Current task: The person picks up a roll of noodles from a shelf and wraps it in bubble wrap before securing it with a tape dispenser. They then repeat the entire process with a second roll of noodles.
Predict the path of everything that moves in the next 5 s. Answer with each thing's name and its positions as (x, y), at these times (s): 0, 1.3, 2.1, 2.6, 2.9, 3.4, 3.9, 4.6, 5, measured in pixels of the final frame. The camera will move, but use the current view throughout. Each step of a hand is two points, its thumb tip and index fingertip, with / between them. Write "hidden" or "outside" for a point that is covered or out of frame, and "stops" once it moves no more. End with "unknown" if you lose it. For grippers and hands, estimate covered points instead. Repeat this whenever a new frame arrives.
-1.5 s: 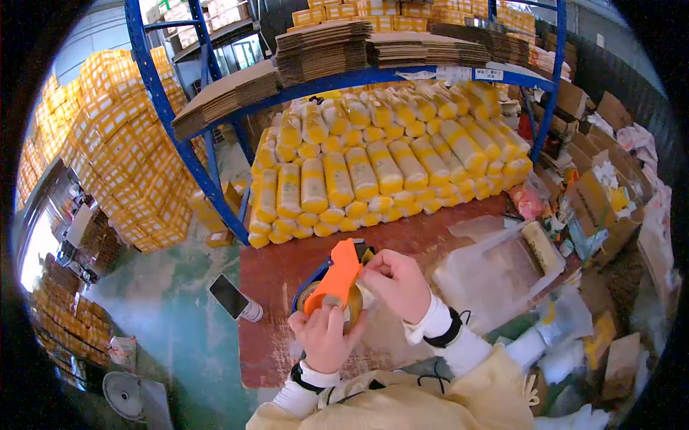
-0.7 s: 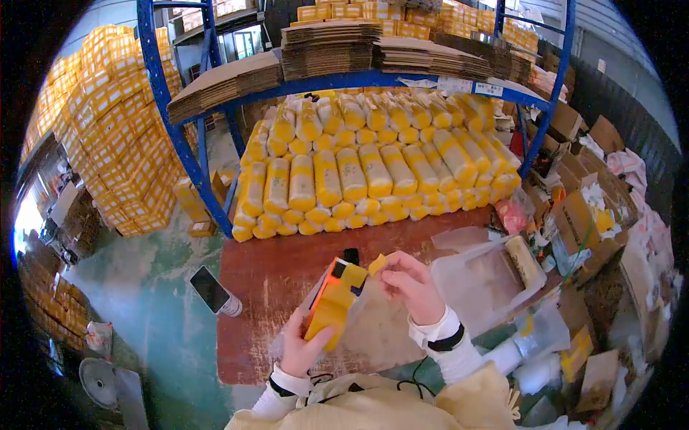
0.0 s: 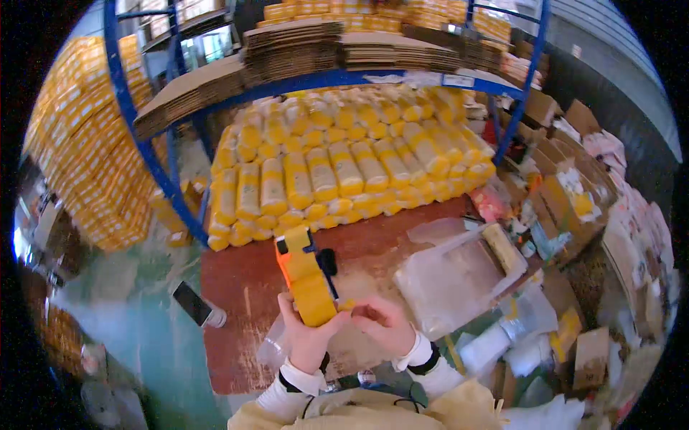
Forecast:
orange and blue tape dispenser with yellow tape: (307, 278) (588, 258) (579, 220) (585, 230) (589, 234) (594, 236) (598, 232) (601, 227) (598, 223)
small scrap of yellow tape: (347, 305) (600, 272) (585, 196) hidden hidden hidden hidden hidden hidden
strip of yellow tape: hidden hidden hidden (602, 212) (604, 217) (615, 212) (619, 202) (604, 196) (603, 192)
left hand: (346, 314)/(304, 296) (591, 285)/(586, 264) (585, 242)/(577, 227) (587, 254)/(581, 232) (590, 259)/(585, 236) (594, 260)/(588, 238) (600, 250)/(594, 235) (601, 235)/(594, 226) (603, 236)/(594, 223)
right hand: (354, 323)/(351, 311) (603, 273)/(603, 271) (581, 206)/(582, 203) (603, 214)/(603, 211) (605, 217)/(606, 216) (620, 205)/(621, 206) (622, 193)/(623, 193) (637, 205)/(635, 195) (601, 243)/(600, 241)

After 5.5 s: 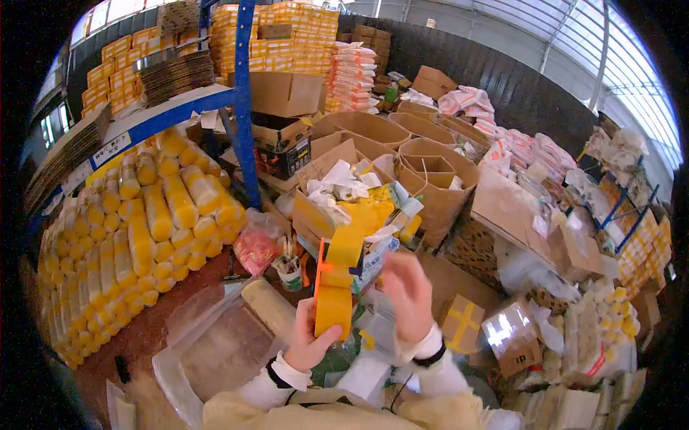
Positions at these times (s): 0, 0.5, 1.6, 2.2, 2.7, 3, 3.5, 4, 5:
orange and blue tape dispenser with yellow tape: (335, 292) (335, 298) (338, 328) (367, 367) (279, 326) (267, 332) (236, 376) outside hidden
strip of yellow tape: (347, 241) (367, 250) (374, 227) (324, 271) (353, 211) hidden hidden hidden hidden
left hand: (340, 327)/(324, 300) (338, 334)/(324, 309) (334, 371)/(319, 329) (330, 417)/(337, 380) (288, 372)/(269, 332) (273, 370)/(257, 343) (240, 418)/(237, 380) outside unknown
right hand: (378, 281)/(382, 267) (366, 251)/(361, 245) (377, 227)/(374, 223) (338, 262)/(335, 262) (365, 216)/(366, 215) (356, 228)/(364, 229) (276, 382)/(268, 346) outside outside

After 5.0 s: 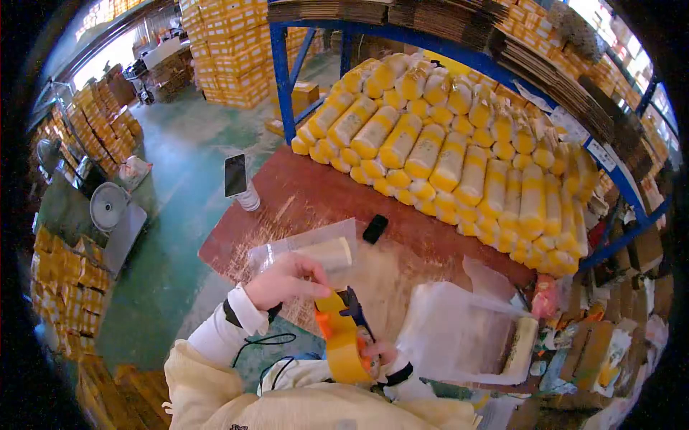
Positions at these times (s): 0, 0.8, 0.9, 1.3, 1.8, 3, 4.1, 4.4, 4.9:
orange and blue tape dispenser with yellow tape: (347, 336) (375, 303) (385, 310) (384, 300) hidden (375, 312) stops
noodle roll in bubble wrap: (312, 256) (312, 256) (312, 256) (312, 256) (307, 260) (305, 265) (316, 271) stops
left hand: (326, 294)/(325, 291) (307, 208)/(310, 210) (297, 202)/(298, 204) (293, 247)/(281, 228) (287, 244)/(285, 241) (268, 251)/(277, 256) (294, 252)/(293, 249) stops
right hand: (367, 352)/(350, 339) (381, 313)/(363, 312) (392, 324)/(382, 320) (385, 305)/(401, 300) (330, 231)/(328, 224) (329, 264)/(330, 263) (342, 264)/(344, 267) (344, 260)/(347, 259) (347, 279)/(347, 263)

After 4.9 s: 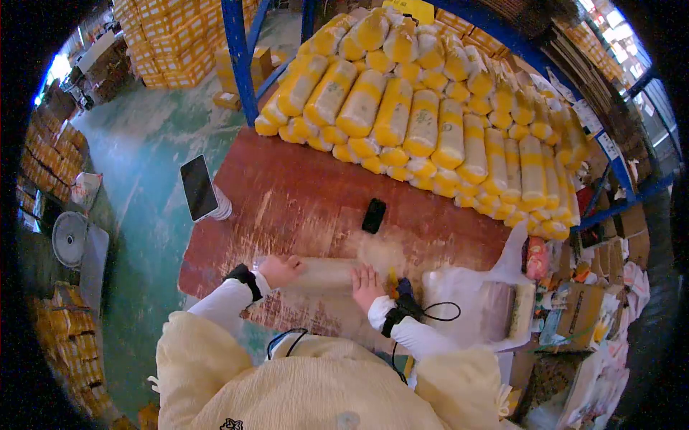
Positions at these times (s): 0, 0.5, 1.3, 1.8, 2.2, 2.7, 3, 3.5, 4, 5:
orange and blue tape dispenser with yellow tape: (403, 295) (403, 295) (398, 298) (359, 254) (347, 279) (349, 281) (346, 279) (352, 287) (346, 285) (339, 274)
noodle roll in bubble wrap: (321, 274) (323, 277) (331, 261) (322, 270) (326, 264) (328, 263) (326, 261) (327, 260) (321, 267) (316, 256)
left hand: (291, 271)/(296, 265) (317, 291)/(327, 261) (324, 291)/(326, 251) (316, 294)/(320, 260) (319, 294)/(319, 255) (323, 294)/(334, 256) (317, 285)/(313, 246) (321, 290)/(310, 246) (315, 297)/(307, 261) (308, 283)/(296, 248)
right hand: (359, 285)/(356, 268) (362, 289)/(356, 272) (403, 305)/(418, 295) (369, 284)/(379, 254) (352, 304)/(354, 274) (348, 305)/(353, 276) (349, 304)/(353, 274) (354, 314)/(354, 282) (347, 313)/(346, 279) (341, 304)/(339, 271)

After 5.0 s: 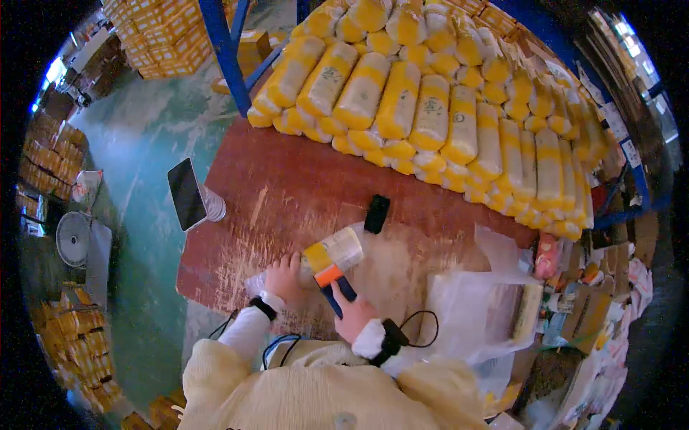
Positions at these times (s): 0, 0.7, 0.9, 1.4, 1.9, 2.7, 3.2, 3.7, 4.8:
orange and blue tape dispenser with yellow tape: (336, 288) (333, 277) (331, 274) (321, 266) (321, 273) (361, 285) (379, 290) (381, 314) (381, 314)
noodle roll in bubble wrap: (314, 259) (314, 263) (313, 260) (305, 244) (303, 244) (298, 234) (305, 234) (293, 270) (337, 272)
left hand: (306, 291)/(292, 253) (309, 292)/(297, 257) (311, 292)/(296, 260) (300, 278)/(291, 236) (300, 268)/(305, 230) (297, 255)/(294, 216) (296, 273)/(300, 239) (294, 292)/(294, 256) (329, 296)/(322, 239)
right hand: (339, 315)/(336, 281) (335, 305)/(335, 269) (334, 302)/(333, 266) (325, 296)/(325, 262) (327, 294)/(320, 264) (356, 322)/(360, 313) (384, 295)/(396, 282) (310, 258)/(305, 238) (348, 300)/(348, 252)

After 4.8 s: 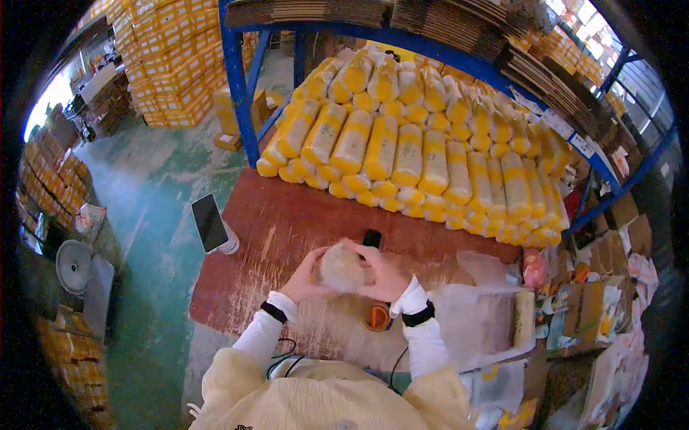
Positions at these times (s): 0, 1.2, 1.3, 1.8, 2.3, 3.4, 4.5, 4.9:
orange and blue tape dispenser with yellow tape: (379, 313) (379, 313) (379, 313) (379, 313) (379, 313) (379, 313) (347, 281) (349, 289)
left hand: (337, 293)/(329, 251) (343, 287)/(335, 252) (341, 287)/(335, 251) (339, 287)/(333, 253) (328, 267)/(323, 253) (336, 296)/(337, 272) (336, 292)/(332, 288) (333, 257)/(331, 250)
right hand: (353, 284)/(351, 245) (345, 264)/(347, 254) (346, 257)/(349, 252) (355, 250)/(354, 236) (334, 269)/(346, 258) (367, 296)/(365, 288) (349, 309)/(358, 278) (343, 321)/(356, 287)

